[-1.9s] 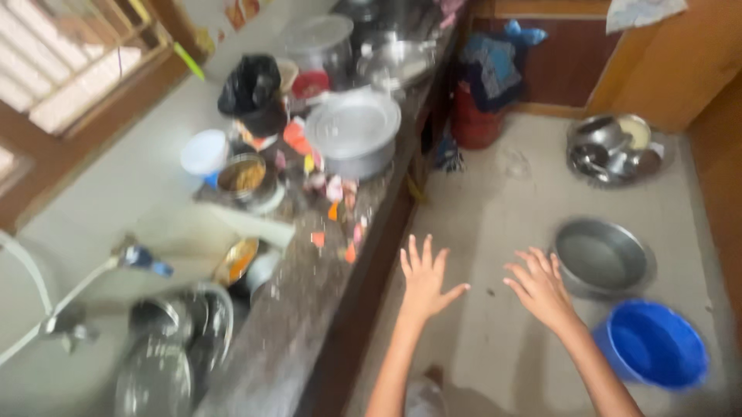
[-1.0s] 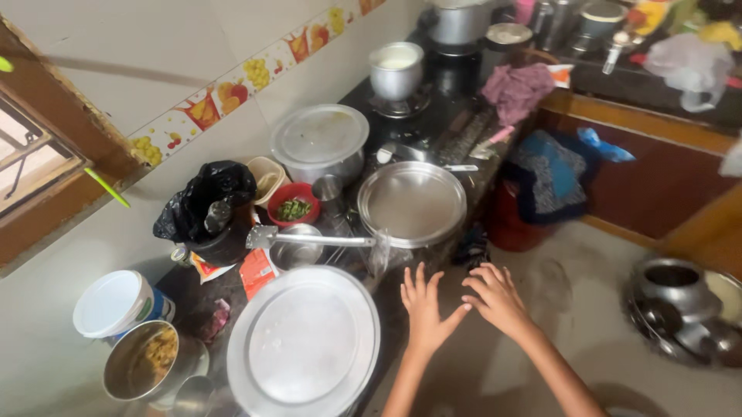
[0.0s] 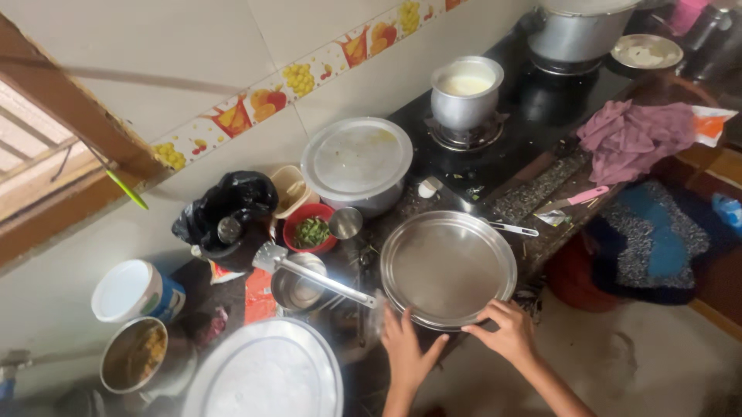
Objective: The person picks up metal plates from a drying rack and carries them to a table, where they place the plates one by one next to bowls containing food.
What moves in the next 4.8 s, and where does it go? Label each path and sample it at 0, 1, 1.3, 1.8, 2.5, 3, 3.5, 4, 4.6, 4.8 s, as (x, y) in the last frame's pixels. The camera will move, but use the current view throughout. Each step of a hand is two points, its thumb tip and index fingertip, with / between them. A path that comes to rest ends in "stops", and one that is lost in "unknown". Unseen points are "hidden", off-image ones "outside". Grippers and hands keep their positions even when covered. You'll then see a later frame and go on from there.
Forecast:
round steel plate: (448, 269) (460, 266) (462, 264) (487, 286) (508, 359) (500, 416) outside outside outside outside
left hand: (444, 336)/(407, 307) (432, 297)/(402, 290) (425, 290)/(398, 289) (452, 330)/(439, 333) (437, 354)/(423, 334) (432, 368)/(434, 352) (434, 383)/(431, 373) (415, 401)/(417, 381) outside outside
right hand: (466, 326)/(483, 319) (454, 278)/(469, 260) (466, 298)/(478, 279) (505, 241)/(493, 252) (577, 328)/(578, 339) (600, 391)/(580, 390) (542, 415)/(546, 412) outside outside outside

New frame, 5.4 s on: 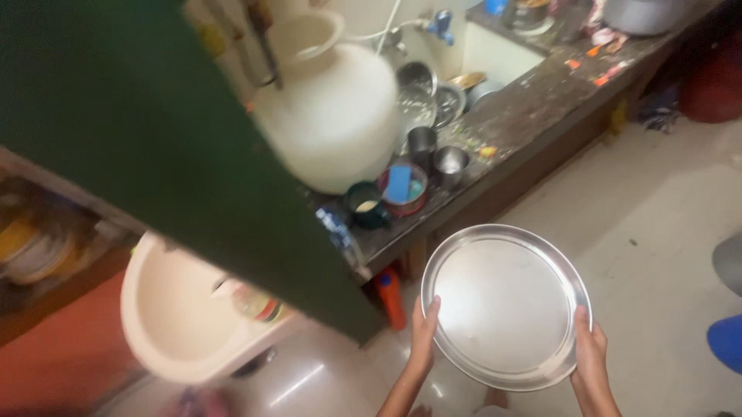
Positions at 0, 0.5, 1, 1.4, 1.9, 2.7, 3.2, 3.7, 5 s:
round steel plate: (507, 307) (439, 345) (391, 387) outside outside outside outside outside hidden
left hand: (435, 302)/(432, 292) (361, 356)/(361, 340) outside/(322, 398) outside outside outside outside outside unknown
right hand: (583, 310)/(569, 309) (507, 333)/(500, 328) (456, 364)/(453, 358) outside outside outside outside outside unknown

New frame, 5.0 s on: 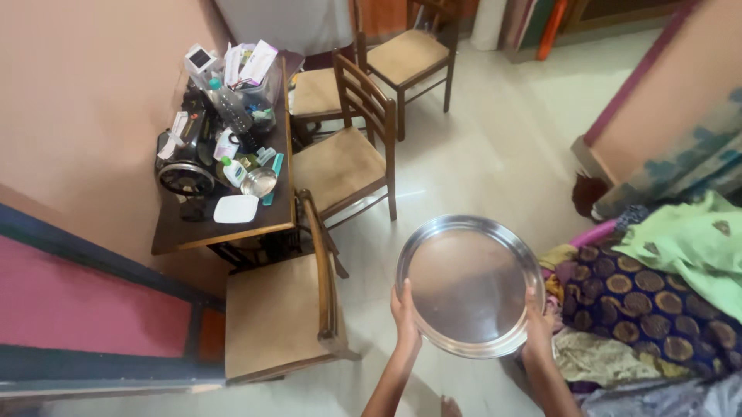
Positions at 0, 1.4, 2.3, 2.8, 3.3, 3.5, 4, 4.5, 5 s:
round steel plate: (470, 286) outside outside outside outside outside outside outside outside
left hand: (405, 280)/(408, 273) outside outside outside outside outside outside outside outside
right hand: (534, 291)/(539, 290) outside outside outside outside outside outside outside outside

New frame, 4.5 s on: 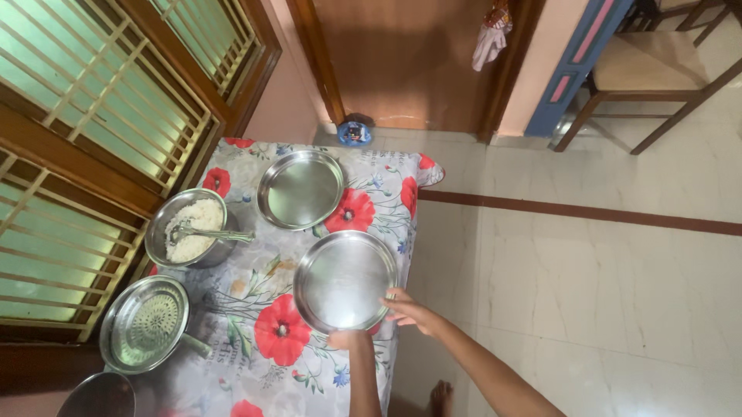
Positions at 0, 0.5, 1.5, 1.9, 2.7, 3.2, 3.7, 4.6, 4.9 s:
round steel plate: (345, 283) (344, 271) (354, 283) (368, 283) (370, 285) (358, 287) (346, 282) hidden hidden
round steel plate: (300, 190) (300, 190) (300, 190) (306, 192) (313, 184) (318, 171) (318, 171) (318, 171) hidden
left hand: (331, 323)/(335, 322) (334, 302)/(348, 296) (331, 314)/(336, 327) (379, 309)/(337, 309) (381, 334)/(342, 307) (360, 332)/(327, 312) (362, 308)/(325, 293) (674, 263)/(674, 208) outside
right hand: (384, 300)/(389, 292) (363, 278)/(387, 267) (346, 260)/(341, 241) (328, 263)/(330, 235) (324, 262)/(335, 235) (379, 314)/(379, 279) (400, 292)/(399, 262) (685, 264)/(726, 243) outside

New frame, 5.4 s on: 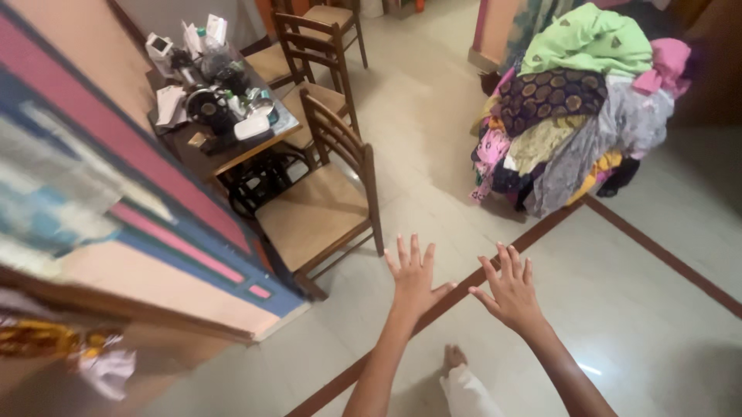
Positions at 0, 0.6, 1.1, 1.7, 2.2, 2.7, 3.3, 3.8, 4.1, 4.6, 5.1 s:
left hand: (455, 288)/(430, 246) (420, 160)/(398, 130) (404, 96)/(384, 72) (412, 28)/(395, 7) outside outside outside outside outside outside outside
right hand: (471, 289)/(484, 256) (442, 156)/(452, 131) (435, 95)/(441, 76) (437, 21)/(440, 6) outside outside outside outside outside outside outside

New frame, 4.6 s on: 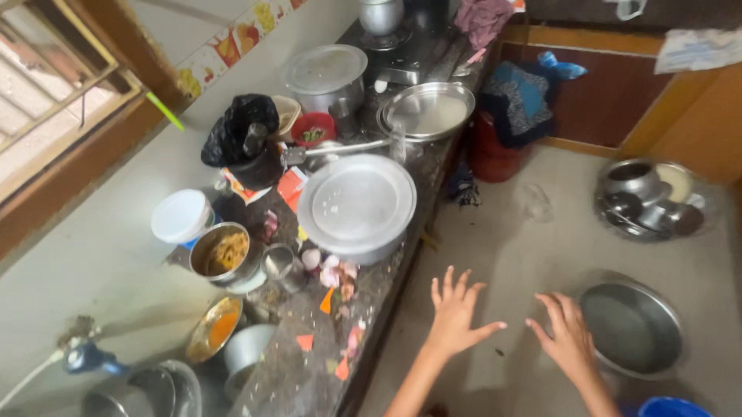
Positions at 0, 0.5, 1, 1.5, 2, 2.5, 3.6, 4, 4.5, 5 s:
round steel plate: (429, 111) (429, 111) (429, 111) (379, 142) (358, 162) (349, 143) outside (341, 3) (363, 80) (382, 146)
left hand: (504, 328)/(480, 284) (449, 278)/(418, 250) (430, 247)/(396, 243) (432, 249)/(404, 261) (387, 259)/(383, 289) (372, 270)/(365, 289) (336, 239)/(335, 258) (322, 192)/(314, 215) (356, 238)/(341, 234) (389, 285)/(369, 276)
right hand: (530, 317)/(542, 299) (480, 277)/(483, 268) (410, 192)/(403, 201) (398, 171)/(395, 162) (368, 196)/(360, 193) (357, 206)/(348, 201) (335, 142)/(332, 144) (332, 138)/(326, 132) (347, 143)/(345, 163) (346, 193)/(353, 210)

